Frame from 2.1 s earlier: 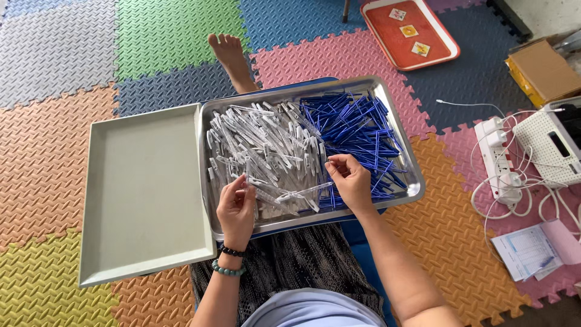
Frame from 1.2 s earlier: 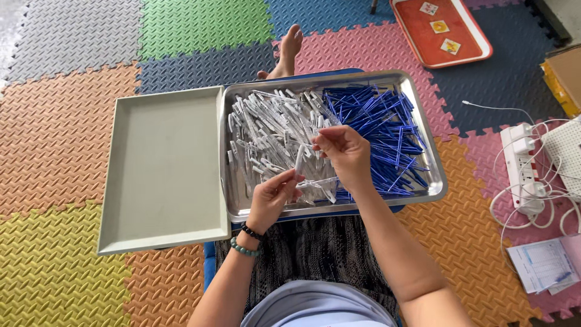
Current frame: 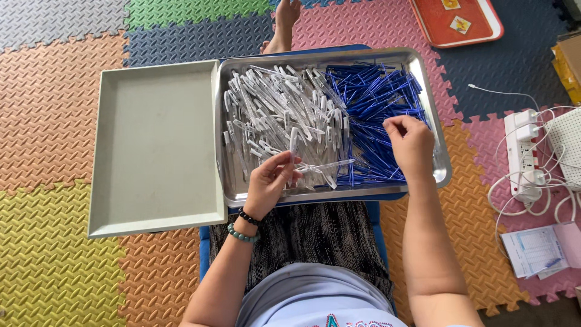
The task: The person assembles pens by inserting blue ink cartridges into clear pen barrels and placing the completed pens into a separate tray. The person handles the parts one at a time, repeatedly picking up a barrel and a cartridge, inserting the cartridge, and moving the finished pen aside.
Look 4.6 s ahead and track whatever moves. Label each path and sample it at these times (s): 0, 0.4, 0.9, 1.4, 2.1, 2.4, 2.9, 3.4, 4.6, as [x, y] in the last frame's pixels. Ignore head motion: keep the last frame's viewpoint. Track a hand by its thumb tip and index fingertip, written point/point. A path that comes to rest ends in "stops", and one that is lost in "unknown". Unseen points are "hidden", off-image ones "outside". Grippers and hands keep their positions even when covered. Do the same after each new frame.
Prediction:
clear pen barrel with white clip: [292, 153] [292, 153] [298, 157] [303, 163] [301, 161] [299, 161] [302, 162] [301, 160] [284, 163]
thin blue ink cartridge: hidden [368, 130] [357, 107] [330, 112] [307, 142] [300, 160] [301, 166] [299, 167] hidden
left hand: [292, 166]/[293, 153] [292, 166]/[292, 154] [299, 171]/[299, 158] [302, 175]/[304, 163] [299, 174]/[302, 161] [299, 174]/[300, 160] [300, 174]/[303, 162] [299, 173]/[301, 161] [285, 164]/[293, 153]
right hand: [383, 122]/[385, 124] [364, 131]/[366, 126] [350, 123]/[373, 85] [328, 115]/[350, 82] [309, 131]/[315, 116] [323, 127]/[321, 125] [310, 128]/[310, 131] [309, 128]/[306, 131] [357, 150]/[356, 146]

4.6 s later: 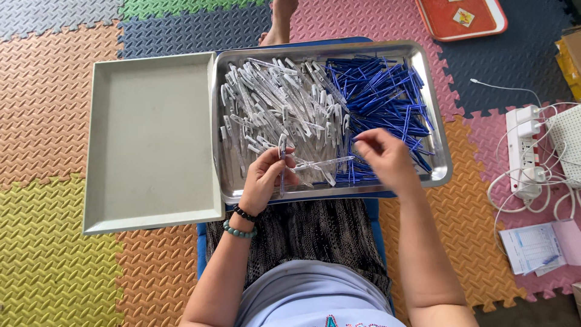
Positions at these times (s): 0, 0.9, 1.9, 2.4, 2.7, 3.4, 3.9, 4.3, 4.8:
clear pen barrel with white clip: [282, 158] [298, 152] [301, 155] [300, 154] [300, 155] [301, 155] [302, 156] [298, 155] [174, 146]
blue pen plunger tube: hidden [318, 117] [311, 121] [308, 125] [307, 130] [305, 138] [308, 138] [302, 133] [169, 126]
left hand: [283, 160]/[291, 149] [299, 155]/[301, 137] [300, 160]/[302, 143] [299, 160]/[302, 144] [299, 160]/[303, 144] [299, 161]/[303, 145] [300, 161]/[305, 146] [299, 161]/[299, 140] [182, 154]/[164, 134]
right hand: [356, 146]/[356, 142] [317, 112]/[328, 98] [308, 119]/[313, 103] [308, 122]/[308, 110] [312, 117]/[309, 115] [307, 129]/[309, 129] [309, 129]/[313, 131] [332, 121]/[333, 114] [370, 148]/[367, 147]

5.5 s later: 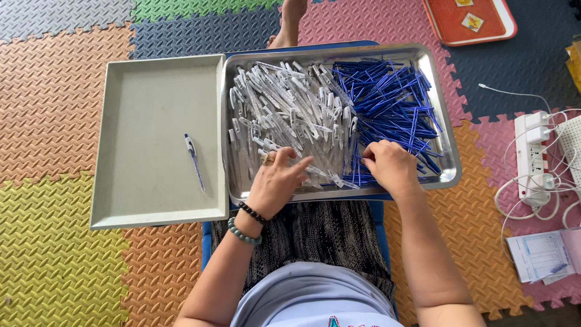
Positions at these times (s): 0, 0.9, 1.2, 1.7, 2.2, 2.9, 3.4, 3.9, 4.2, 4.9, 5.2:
clear pen barrel with white clip: hidden [298, 171] [297, 166] [310, 154] [321, 153] [319, 153] [323, 158] [322, 166] [317, 174] stops
left hand: [303, 176]/[312, 160] [303, 167]/[301, 161] [297, 168]/[280, 125] [314, 160]/[315, 146] [338, 156]/[329, 148] [328, 159]/[327, 150] [334, 159]/[332, 153] [323, 167]/[330, 151] [316, 176]/[322, 161] stops
right hand: [366, 160]/[365, 157] [365, 159]/[363, 152] [370, 152]/[370, 151] [361, 137]/[362, 136] [337, 151]/[340, 148] [339, 150]/[340, 148] [342, 148]/[341, 152] [356, 136]/[356, 140] [334, 138]/[336, 140] [328, 149]/[326, 150] [339, 145]/[338, 144]

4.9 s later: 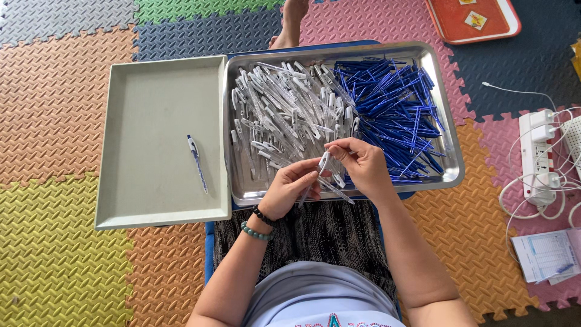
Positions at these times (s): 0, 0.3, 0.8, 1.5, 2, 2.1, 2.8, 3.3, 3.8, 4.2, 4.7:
thin blue ink cartridge: hidden hidden [361, 166] [356, 129] [333, 145] [328, 149] [308, 182] [307, 185] hidden hidden hidden
blue pen plunger tube: hidden hidden hidden hidden hidden hidden hidden [373, 160] [333, 173] [331, 156] [340, 142]
left hand: [317, 174]/[323, 160] [315, 172]/[322, 158] [310, 168]/[314, 151] [318, 178]/[323, 161] [318, 177]/[323, 161] [317, 175]/[322, 159] [314, 172]/[318, 156] [314, 171]/[317, 156] [315, 173]/[316, 157] [315, 171]/[316, 157] [313, 171]/[321, 161]
right hand: [330, 148]/[328, 149] [340, 144]/[340, 143] [366, 165]/[365, 163] [368, 115]/[379, 101] [337, 133]/[346, 121] [332, 139]/[339, 126] [352, 148]/[352, 142] [377, 160]/[378, 158] [324, 174]/[327, 171] [329, 156]/[332, 152] [338, 137]/[347, 129]

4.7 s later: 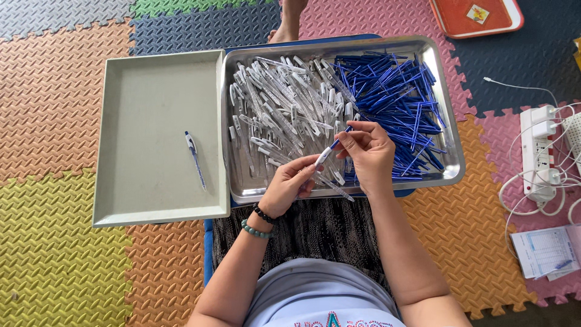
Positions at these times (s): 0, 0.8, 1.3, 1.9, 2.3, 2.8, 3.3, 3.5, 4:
clear pen barrel with white clip: [314, 166] [312, 167] [312, 162] [312, 160] [310, 160] [309, 159] [147, 161] [69, 208] [72, 228]
blue pen plunger tube: [340, 138] [330, 138] [319, 132] [323, 131] [321, 128] [319, 126] [141, 124] [55, 181] [49, 205]
left hand: [313, 167]/[321, 157] [311, 169]/[318, 155] [311, 167]/[314, 151] [314, 164]/[315, 148] [313, 163]/[315, 147] [311, 163]/[312, 148] [150, 168]/[142, 155] [100, 197]/[59, 205] [90, 213]/[83, 215]
right hand: [339, 133]/[348, 125] [328, 139]/[332, 125] [317, 132]/[319, 118] [323, 127]/[323, 118] [319, 126]/[322, 118] [316, 128]/[319, 113] [429, 116]/[435, 108] [437, 121]/[441, 109] [431, 120]/[435, 107]

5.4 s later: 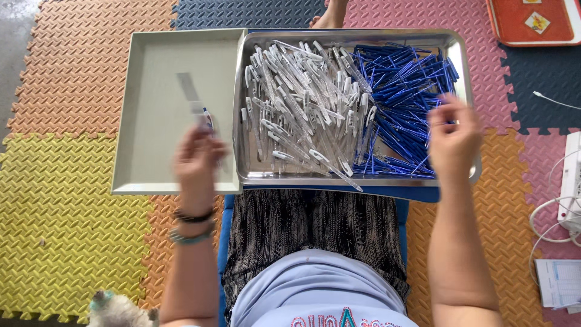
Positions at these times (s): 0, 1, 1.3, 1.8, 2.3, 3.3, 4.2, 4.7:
clear pen barrel with white clip: [202, 125] [329, 139] [340, 141] [347, 146] stops
blue pen plunger tube: [188, 86] [339, 103] [349, 109] [362, 113] [368, 113] [375, 110] [370, 114] [367, 117]
left hand: [211, 141]/[206, 128] [329, 147]/[331, 134] [342, 147]/[344, 134] [345, 158]/[348, 141] stops
right hand: [437, 110]/[442, 96] [443, 124]/[447, 120] [419, 120]/[424, 117] [367, 104]/[369, 96] [368, 101]/[374, 98] [378, 97]/[381, 94] [367, 108]/[378, 105] [365, 111]/[370, 107]

